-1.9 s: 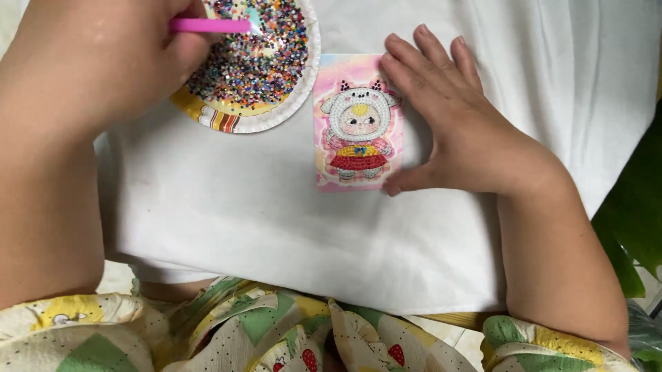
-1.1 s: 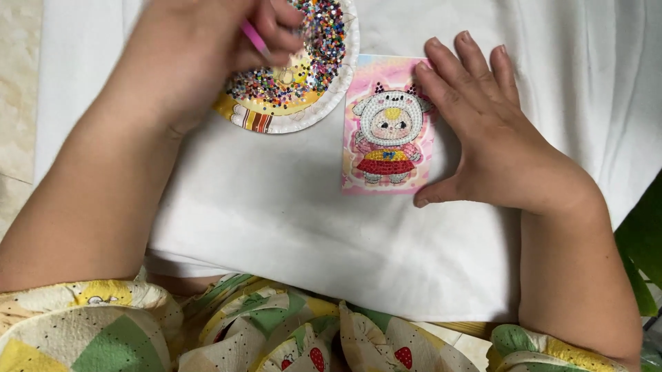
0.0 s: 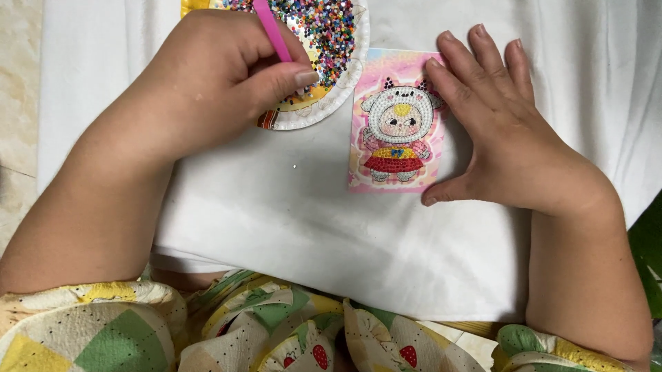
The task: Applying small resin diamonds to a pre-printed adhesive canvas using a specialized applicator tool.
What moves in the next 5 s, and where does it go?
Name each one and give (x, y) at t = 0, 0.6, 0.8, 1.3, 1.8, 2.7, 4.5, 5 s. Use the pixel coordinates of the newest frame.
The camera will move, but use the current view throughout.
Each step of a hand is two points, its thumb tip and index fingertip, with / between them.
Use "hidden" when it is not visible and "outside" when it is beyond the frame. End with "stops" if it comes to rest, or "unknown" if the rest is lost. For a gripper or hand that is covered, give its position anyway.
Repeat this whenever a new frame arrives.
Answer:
pink applicator pen: (273, 31) (278, 40) (284, 45) (275, 32) (277, 32) (287, 52) (356, 181) (266, 178)
left hand: (306, 73)/(286, 86) (317, 71)/(310, 72) (318, 79)/(305, 81) (307, 65)/(306, 67) (309, 67)/(306, 67) (322, 85)/(330, 78) (381, 187)/(382, 179) (272, 173)/(289, 165)

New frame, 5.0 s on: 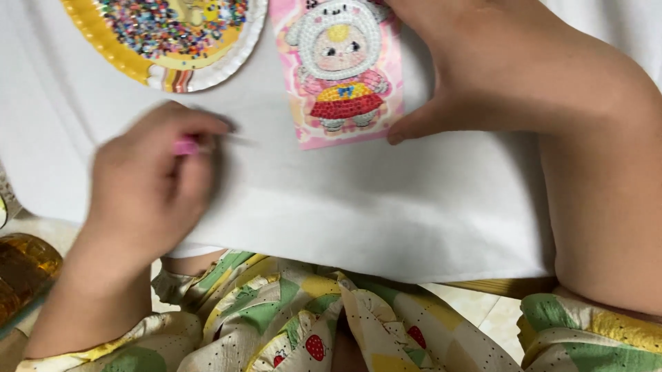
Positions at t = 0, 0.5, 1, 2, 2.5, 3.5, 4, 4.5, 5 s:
pink applicator pen: (192, 146) (240, 155) (55, 9) outside outside (280, 127) (288, 135) (252, 108) outside
left hand: (200, 139)/(220, 127) (217, 158)/(218, 143) (129, 17)/(113, 31) outside outside/(128, 5) (306, 134)/(315, 126) (313, 137)/(317, 130) (287, 119)/(296, 104) outside
right hand: (395, 142)/(369, 20) (389, 141)/outside (395, 142)/outside (399, 143)/outside (398, 143)/outside (387, 143)/outside (387, 142)/outside (390, 148)/outside (391, 150)/outside

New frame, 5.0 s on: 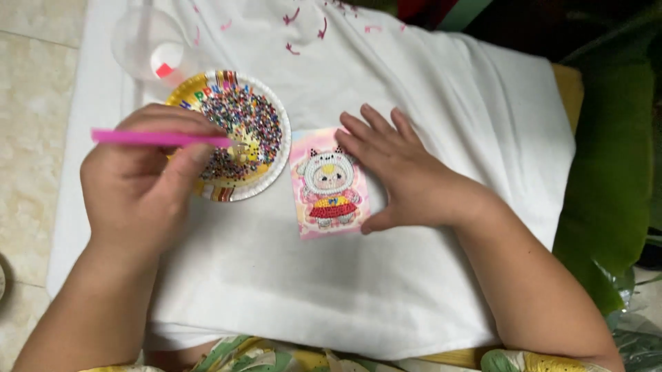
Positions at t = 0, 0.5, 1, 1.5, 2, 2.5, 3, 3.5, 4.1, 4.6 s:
pink applicator pen: (163, 138) (215, 130) (215, 130) (191, 109) (162, 98) (184, 100) (182, 102) (196, 108) (201, 110) (203, 113)
left hand: (211, 141)/(217, 138) (229, 142)/(242, 150) (230, 133)/(251, 148) (206, 109)/(234, 111) (177, 96)/(205, 99) (214, 115)/(213, 107) (212, 113)/(209, 106) (225, 126)/(221, 118) (229, 128)/(225, 123) (232, 133)/(227, 127)

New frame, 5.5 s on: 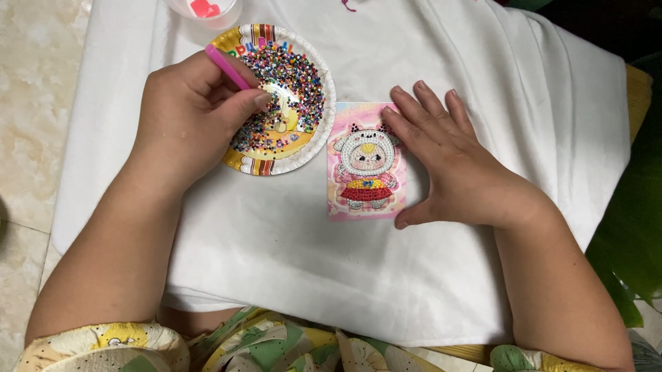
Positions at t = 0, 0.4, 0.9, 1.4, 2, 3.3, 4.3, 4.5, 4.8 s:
pink applicator pen: (233, 72) (220, 64) (238, 73) (244, 80) (293, 131) (310, 166) (249, 85) stops
left hand: (262, 96)/(257, 90) (246, 83)/(244, 82) (263, 98)/(256, 88) (267, 103)/(256, 103) (322, 159)/(315, 139) (342, 182)/(342, 176) (261, 96)/(259, 92) (262, 95)/(261, 93) (267, 100)/(264, 96)

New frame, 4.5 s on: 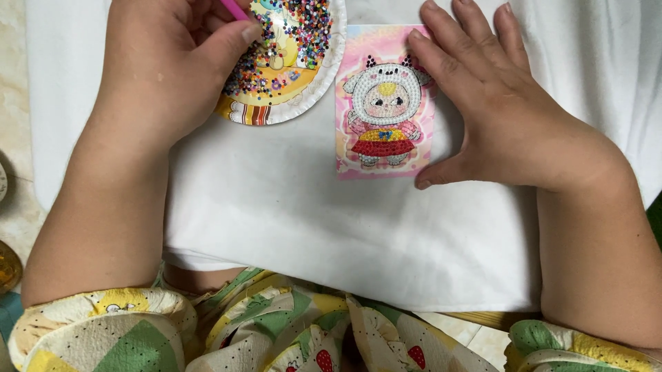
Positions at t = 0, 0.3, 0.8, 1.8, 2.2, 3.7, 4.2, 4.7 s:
pink applicator pen: (236, 11) (238, 12) (240, 15) (234, 12) (240, 15) (340, 132) (348, 124) (352, 137)
left hand: (251, 24)/(250, 21) (259, 32)/(254, 26) (260, 34)/(251, 29) (252, 30)/(248, 25) (258, 38)/(252, 31) (360, 161)/(359, 145) (365, 155)/(364, 142) (370, 164)/(366, 151)
right hand: (426, 189)/(414, 32) (425, 189)/(412, 32) (426, 189)/(413, 32) (423, 190)/(411, 33) (425, 189)/(411, 33) (423, 192)/(410, 57) unknown

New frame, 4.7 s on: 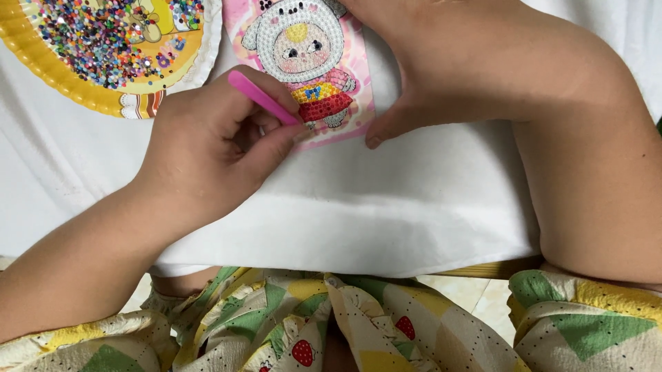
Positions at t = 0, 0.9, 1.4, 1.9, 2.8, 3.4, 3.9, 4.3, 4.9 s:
pink applicator pen: (267, 101) (261, 98) (263, 98) (261, 97) (257, 98) (259, 97) (270, 104) outside outside
left hand: (300, 129)/(288, 115) (299, 122)/(287, 108) (300, 121)/(289, 109) (298, 121)/(287, 110) (296, 123)/(285, 112) (299, 124)/(287, 109) (303, 132)/(293, 121) (36, 1)/outside outside
right hand: (381, 146)/(320, 17) (370, 143)/(324, 35) unknown

